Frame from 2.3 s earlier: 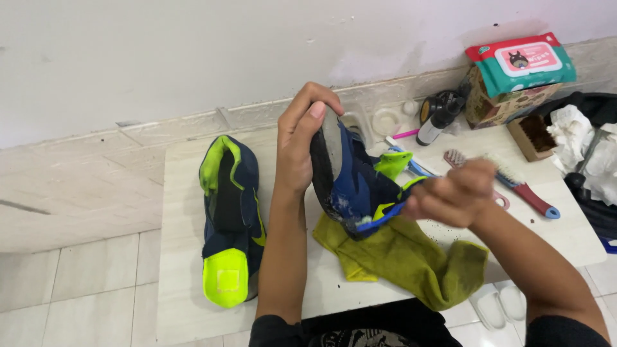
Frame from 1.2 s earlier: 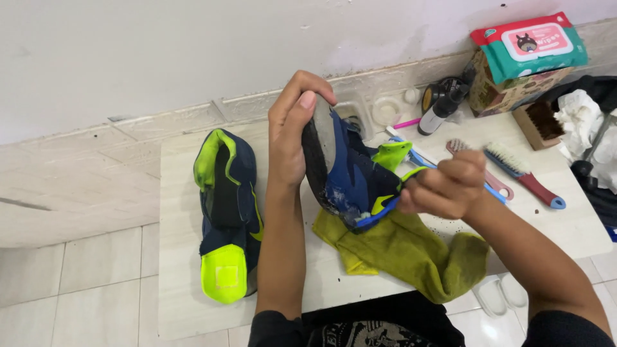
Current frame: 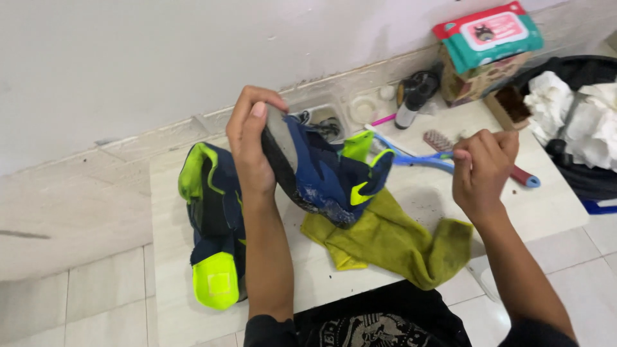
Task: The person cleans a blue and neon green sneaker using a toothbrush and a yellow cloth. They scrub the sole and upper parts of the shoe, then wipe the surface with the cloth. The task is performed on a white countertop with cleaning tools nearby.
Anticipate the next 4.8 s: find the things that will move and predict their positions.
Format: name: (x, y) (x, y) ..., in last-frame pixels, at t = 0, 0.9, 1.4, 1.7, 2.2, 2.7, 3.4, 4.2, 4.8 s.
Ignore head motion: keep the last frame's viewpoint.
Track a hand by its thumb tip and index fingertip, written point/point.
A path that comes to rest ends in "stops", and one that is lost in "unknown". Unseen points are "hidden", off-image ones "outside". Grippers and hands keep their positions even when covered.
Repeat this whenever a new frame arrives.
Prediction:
blue and neon green sneaker: (323, 172) (317, 258) (293, 274) (290, 270) (296, 273) (302, 272) (312, 274) (298, 274) (299, 271)
dark blue toothbrush: (439, 155) (432, 183) stops
yellow cloth: (390, 241) (406, 238) (373, 226) (362, 221) (360, 216) (369, 213) (374, 210) (372, 213) (370, 207)
left hand: (260, 105)/(284, 111) (296, 326)/(273, 301) outside outside outside outside outside outside outside
right hand: (453, 155)/(458, 160) (456, 246)/(458, 250) (383, 211)/(381, 208) (356, 236)/(351, 201) (378, 220)/(371, 205) (357, 252)/(346, 240) (364, 249)/(348, 238) (361, 250)/(343, 244) (361, 223)/(344, 217)

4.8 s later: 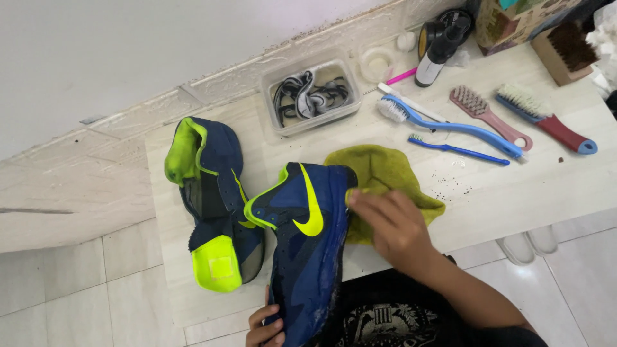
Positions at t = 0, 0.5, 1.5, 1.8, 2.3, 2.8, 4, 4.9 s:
blue and neon green sneaker: (307, 251) (307, 251) (315, 245) (311, 242) (311, 240) (311, 235) (315, 244) (315, 243)
yellow cloth: (384, 185) (374, 194) (399, 190) (394, 195) (394, 196) (394, 196) (391, 190) (388, 186)
left hand: (277, 337)/(281, 337) (277, 340)/(280, 335) (295, 326)/(300, 326) (288, 327)/(294, 329) (287, 325)/(290, 327) (288, 320)/(291, 319) (297, 329)/(297, 320) (310, 327)/(298, 318)
right hand: (372, 205)/(352, 198) (380, 188)/(353, 171) (370, 237)/(354, 226) (375, 255)/(360, 254) (365, 257)/(353, 257) (369, 256)/(354, 256) (382, 239)/(362, 238) (373, 219)/(358, 215)

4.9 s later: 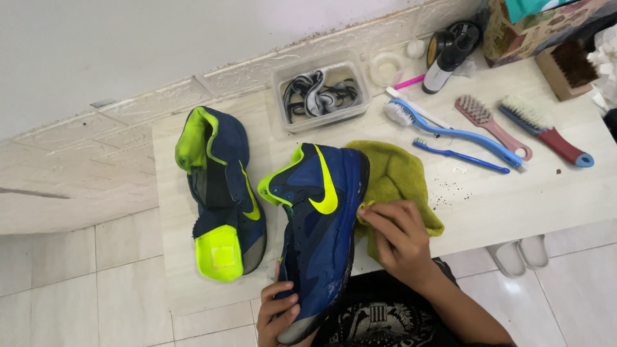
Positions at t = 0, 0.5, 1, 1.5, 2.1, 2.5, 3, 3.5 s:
yellow cloth: (393, 185) (396, 185) (397, 187) (397, 192) (397, 199) (399, 203) stops
left hand: (310, 318)/(300, 308) (312, 319)/(302, 309) (315, 317)/(307, 310) (311, 319)/(307, 310) (321, 317)/(308, 311) (319, 326)/(317, 313) stops
right hand: (376, 217)/(362, 211) (367, 222)/(365, 212) (385, 222)/(366, 229) (376, 246)/(362, 250) (370, 273)/(355, 271) (385, 280)/(372, 283) (373, 327)/(351, 304) (366, 300)/(355, 289)

